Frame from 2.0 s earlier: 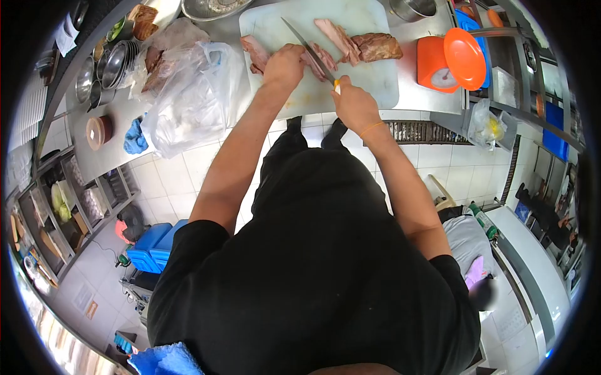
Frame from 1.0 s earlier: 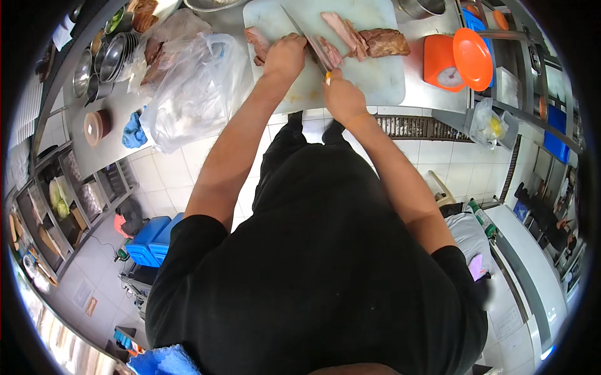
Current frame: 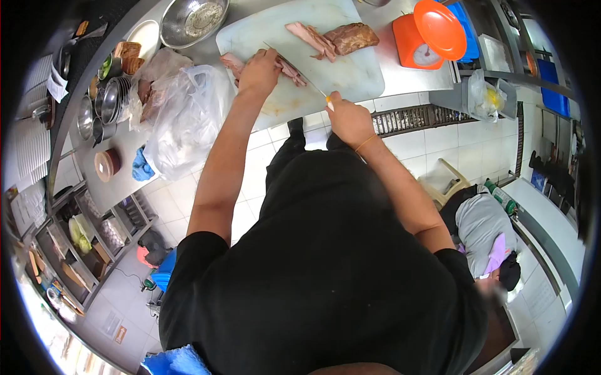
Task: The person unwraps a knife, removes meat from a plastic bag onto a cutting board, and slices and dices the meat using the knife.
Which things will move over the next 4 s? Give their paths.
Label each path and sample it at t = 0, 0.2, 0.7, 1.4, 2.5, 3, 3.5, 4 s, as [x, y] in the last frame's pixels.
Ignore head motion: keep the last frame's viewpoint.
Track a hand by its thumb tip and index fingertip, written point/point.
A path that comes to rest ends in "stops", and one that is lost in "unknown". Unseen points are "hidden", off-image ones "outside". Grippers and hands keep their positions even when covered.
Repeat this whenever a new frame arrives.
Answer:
long knife with yellow and white handle: [303, 77] [327, 75] [360, 105] [349, 78] [328, 39] [339, 86] [329, 75] [333, 83]
bunch of cut pink meat pieces: [289, 71] [289, 71] [273, 57] stops
long pink meat slice: [306, 37] [306, 37] [312, 39] [293, 39] [319, 73] [326, 80] [327, 79] [321, 75]
left hand: [278, 70]/[275, 58] [274, 62]/[278, 49] [296, 38]/[301, 25] [274, 34]/[279, 26] [305, 75]/[304, 59] [319, 75]/[316, 68] [320, 77]/[317, 67] [310, 69]/[307, 62]
right hand: [328, 109]/[336, 101] [348, 110]/[357, 103] [382, 142]/[390, 136] [372, 115]/[379, 108] [351, 64]/[361, 58] [358, 123]/[369, 117] [347, 110]/[357, 105] [353, 120]/[363, 114]

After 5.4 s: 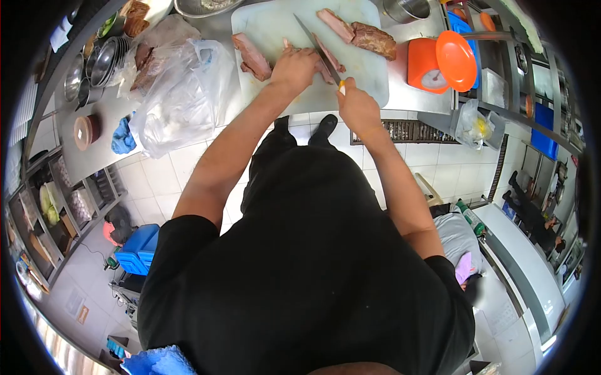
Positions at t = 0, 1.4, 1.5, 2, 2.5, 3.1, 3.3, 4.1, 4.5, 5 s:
long knife with yellow and white handle: [325, 58] [325, 76] [327, 74] [362, 86] [358, 87] [357, 82] [356, 82] [348, 89] [352, 80] [335, 66]
bunch of cut pink meat pieces: [287, 45] [306, 65] [309, 65] [311, 67] [329, 70] [335, 69] [337, 73] [332, 69] [332, 70] [337, 72]
long pink meat slice: [327, 64] [311, 64] [314, 63] hidden hidden hidden hidden hidden hidden hidden
left hand: [313, 67]/[313, 62] [283, 67]/[293, 45] [286, 65]/[297, 44] [298, 71]/[318, 56] [321, 79]/[307, 64] [333, 76]/[327, 48] [333, 80]/[333, 58] [325, 76]/[322, 59] [332, 74]/[326, 61] [325, 67]/[324, 65]
right hand: [338, 93]/[349, 87] [344, 112]/[350, 109] [348, 110]/[354, 106] [373, 128]/[383, 126] [367, 128]/[377, 125] [370, 123]/[380, 117] [369, 124]/[379, 117] [359, 131]/[368, 128] [366, 122]/[376, 117] [353, 102]/[364, 98]

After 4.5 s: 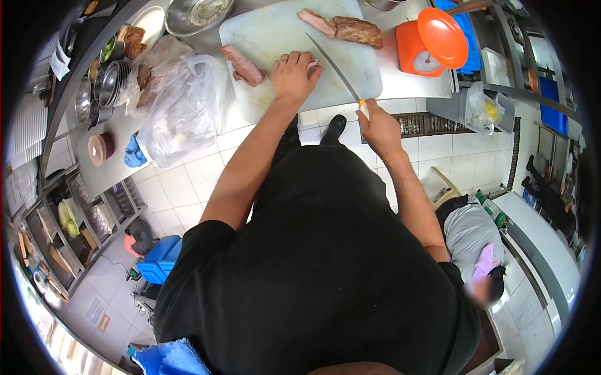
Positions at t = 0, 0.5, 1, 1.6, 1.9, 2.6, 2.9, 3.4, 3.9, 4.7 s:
long knife with yellow and white handle: [339, 73] [319, 61] [318, 64] [310, 60] [307, 53] [306, 54] [312, 72] [300, 55] [296, 62] [297, 67]
left hand: [320, 70]/[312, 59] [312, 65]/[310, 63] [310, 65]/[309, 59] [309, 66]/[308, 61] [306, 67]/[305, 63] [302, 73]/[297, 63] [303, 72]/[299, 67] [301, 72]/[297, 67] [300, 74]/[297, 70] [298, 76]/[295, 73]
right hand: [359, 113]/[369, 107] [342, 94]/[353, 89] [344, 97]/[351, 91] [333, 94]/[340, 89] [331, 83]/[339, 77] [332, 89]/[342, 82] [339, 109]/[348, 99] [326, 85]/[333, 78] [322, 93]/[329, 86] [326, 99]/[332, 92]

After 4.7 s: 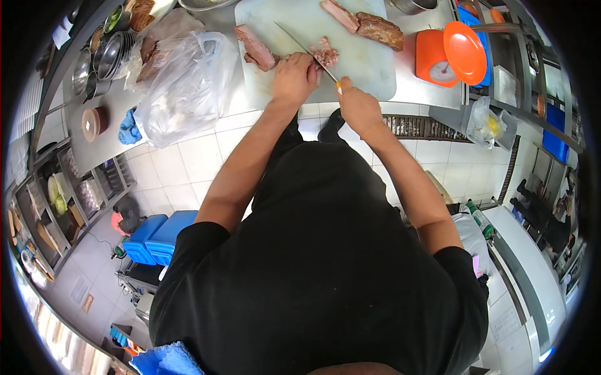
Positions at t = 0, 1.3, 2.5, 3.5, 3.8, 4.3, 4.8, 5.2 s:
long knife with yellow and white handle: [314, 57] [326, 74] [322, 78] [307, 65] [303, 57] [307, 71] [304, 72] [297, 67]
left hand: [314, 67]/[310, 63] [315, 74]/[313, 64] [311, 76]/[309, 67] [308, 77]/[305, 69] [308, 77]/[303, 69] [302, 75]/[300, 70] [297, 77]/[295, 72] [298, 75]/[296, 74]
right hand: [340, 94]/[346, 88] [346, 116]/[357, 111] [344, 119]/[354, 112] [327, 103]/[336, 97] [324, 92]/[334, 85] [331, 110]/[339, 104] [332, 109]/[341, 103] [322, 103]/[329, 98]

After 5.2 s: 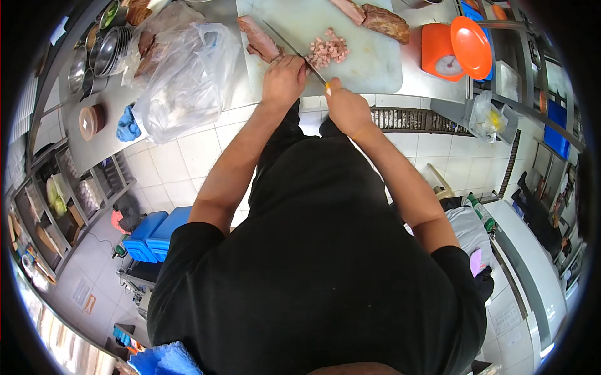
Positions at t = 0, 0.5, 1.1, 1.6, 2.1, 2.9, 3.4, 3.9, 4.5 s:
long knife with yellow and white handle: [302, 58] [310, 53] [322, 54] [318, 58] [312, 52] [309, 57] [303, 54] [359, 57] [351, 81]
bunch of cut pink meat pieces: [327, 51] [329, 49] [331, 49] [332, 49] [332, 49] [331, 50] [330, 51] [330, 51] [342, 55]
left hand: [303, 67]/[301, 65] [310, 74]/[300, 64] [322, 73]/[314, 62] [319, 71]/[312, 65] [317, 72]/[308, 65] [311, 75]/[307, 69] [307, 74]/[306, 70] [312, 63]/[310, 55] [359, 58]/[351, 38]
right hand: [328, 95]/[335, 90] [334, 90]/[343, 81] [348, 95]/[358, 88] [344, 97]/[351, 92] [339, 88]/[347, 82] [330, 97]/[341, 89] [325, 92]/[333, 84] [371, 100]/[383, 99] [351, 108]/[358, 112]

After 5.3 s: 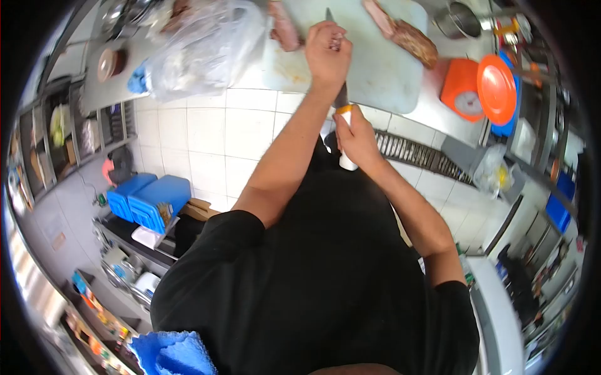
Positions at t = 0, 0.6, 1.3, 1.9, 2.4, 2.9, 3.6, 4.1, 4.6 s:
long knife with yellow and white handle: [342, 90] [260, 50] [419, 76] [414, 67] [378, 79] [370, 86] [369, 85] [366, 80] [367, 86]
bunch of cut pink meat pieces: [335, 43] [267, 44] [206, 56] stops
pink meat slice with browned edge: [378, 17] [378, 17] [385, 25] [359, 53] [349, 59] stops
left hand: [342, 38]/[342, 32] [197, 41]/[194, 38] [364, 20]/[381, 5] [346, 47]/[359, 40] [337, 59]/[343, 34] [337, 58]/[338, 33] [344, 62]/[346, 49] stops
right hand: [333, 116]/[340, 119] [289, 89]/[304, 81] [412, 127]/[423, 129] [419, 117]/[425, 116] [392, 124]/[402, 119] [385, 135]/[396, 130] [384, 135]/[395, 132] [377, 127]/[389, 124] [377, 135]/[389, 131]

